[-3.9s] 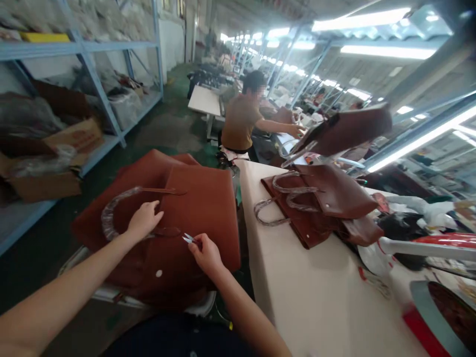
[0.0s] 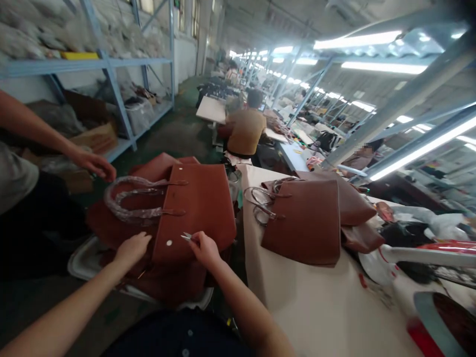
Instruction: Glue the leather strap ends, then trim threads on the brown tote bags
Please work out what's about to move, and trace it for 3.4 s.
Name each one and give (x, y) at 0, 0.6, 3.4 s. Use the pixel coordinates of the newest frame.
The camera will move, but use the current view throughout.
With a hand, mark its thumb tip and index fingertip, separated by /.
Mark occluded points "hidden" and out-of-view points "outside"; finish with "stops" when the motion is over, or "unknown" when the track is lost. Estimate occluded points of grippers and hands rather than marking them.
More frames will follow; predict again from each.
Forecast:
small metal thread snips: (187, 237) (170, 242) outside
brown leather tote bag: (303, 221) (303, 221) (341, 217)
left hand: (150, 240)/(153, 241) (162, 236)/(162, 243) (371, 281)/(366, 280)
right hand: (191, 244)/(193, 240) (174, 248)/(176, 244) outside

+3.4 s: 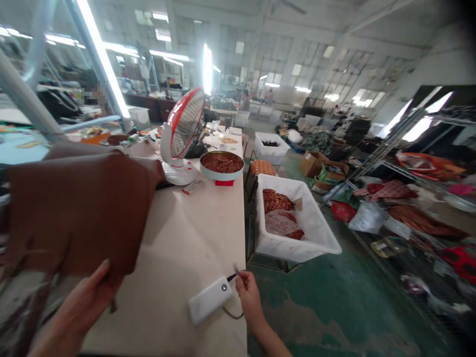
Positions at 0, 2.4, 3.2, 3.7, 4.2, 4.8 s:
small metal thread snips: (237, 270) (130, 285) (178, 254) (262, 261) (221, 297) (201, 308)
brown leather tote bag: (78, 213) (193, 264) (188, 267) hidden hidden (141, 266)
left hand: (116, 257)/(127, 250) (88, 309)/(84, 306) (103, 294)/(112, 294) unknown
right hand: (239, 277)/(239, 276) (137, 289)/(138, 285) (178, 261)/(184, 257) (260, 268)/(262, 262) (231, 306)/(231, 297) (208, 312)/(207, 305)

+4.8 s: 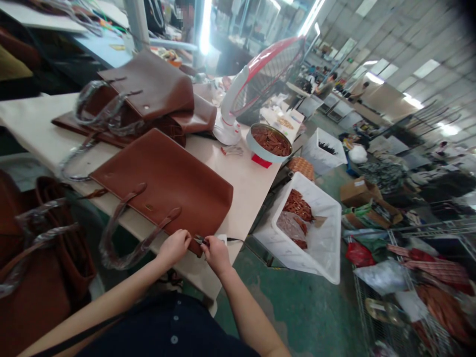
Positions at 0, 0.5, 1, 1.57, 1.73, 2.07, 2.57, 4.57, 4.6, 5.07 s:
small metal thread snips: (199, 240) (199, 236) (132, 186) (105, 175) (117, 168) (181, 192) (262, 227) hidden hidden hidden
brown leather tote bag: (167, 185) (170, 191) (175, 196) (174, 192) (172, 192) (159, 178) (113, 127) hidden hidden hidden
brown leather tote bag: (198, 116) (198, 116) (198, 116) (198, 116) (198, 116) (198, 116) (198, 116) (198, 116) (198, 116) (187, 124)
left hand: (191, 237)/(189, 241) (177, 233)/(177, 239) (105, 178)/(101, 182) (95, 177)/(97, 182) (89, 178)/(94, 184) unknown
right hand: (204, 246)/(205, 241) (202, 239)/(201, 238) (137, 191)/(139, 188) (110, 175)/(112, 175) (121, 172)/(123, 172) (181, 195)/(185, 195) (258, 232)/(261, 229) unknown

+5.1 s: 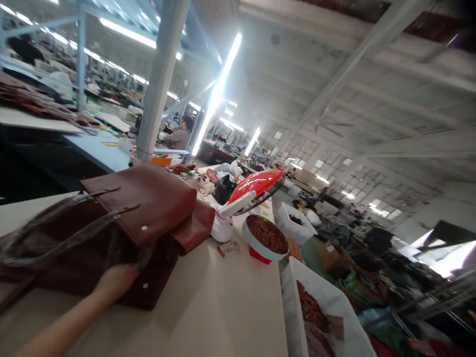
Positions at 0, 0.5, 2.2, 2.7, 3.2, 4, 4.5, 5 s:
small metal thread snips: hidden outside outside outside (111, 348) (167, 352) outside outside
brown leather tote bag: (145, 200) (145, 200) (212, 262) (212, 293) (212, 322) (205, 324) (220, 309) (202, 300)
brown leather tote bag: (190, 230) (219, 292) (288, 339) stops
left hand: (138, 271)/(137, 273) outside (267, 333)/(252, 312) unknown

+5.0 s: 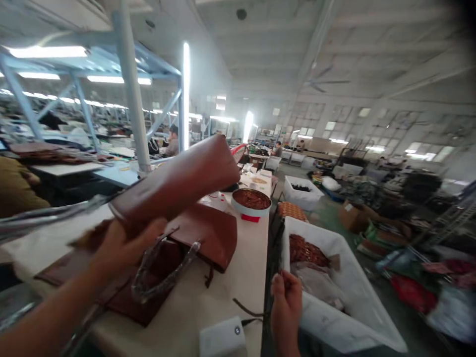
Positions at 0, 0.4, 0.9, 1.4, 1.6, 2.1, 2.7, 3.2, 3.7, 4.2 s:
small metal thread snips: (280, 270) (203, 268) (192, 271) (190, 269) (193, 263) (193, 267) (191, 270) (194, 264) (224, 243) (154, 244)
brown leather tote bag: (181, 235) (171, 231) (173, 231) (174, 231) (173, 233) (170, 232) (173, 232) (175, 230) (177, 234) (181, 245)
right hand: (278, 279)/(279, 275) (208, 278)/(209, 273) (197, 277)/(198, 273) (194, 271)/(194, 271) (196, 265)/(196, 265) (197, 271)/(198, 268) (196, 274)/(197, 270) (199, 268)/(200, 267) (223, 241)/(224, 246) (159, 245)/(160, 243)

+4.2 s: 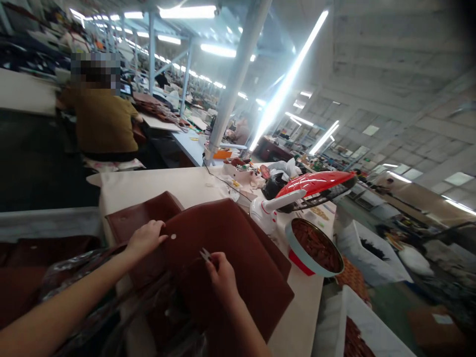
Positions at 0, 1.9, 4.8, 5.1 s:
small metal thread snips: (205, 256) (254, 304) outside (229, 336)
left hand: (164, 234)/(165, 231) (193, 260)/(191, 252) unknown
right hand: (210, 262)/(210, 258) (257, 316)/(258, 313) outside (232, 348)/(232, 340)

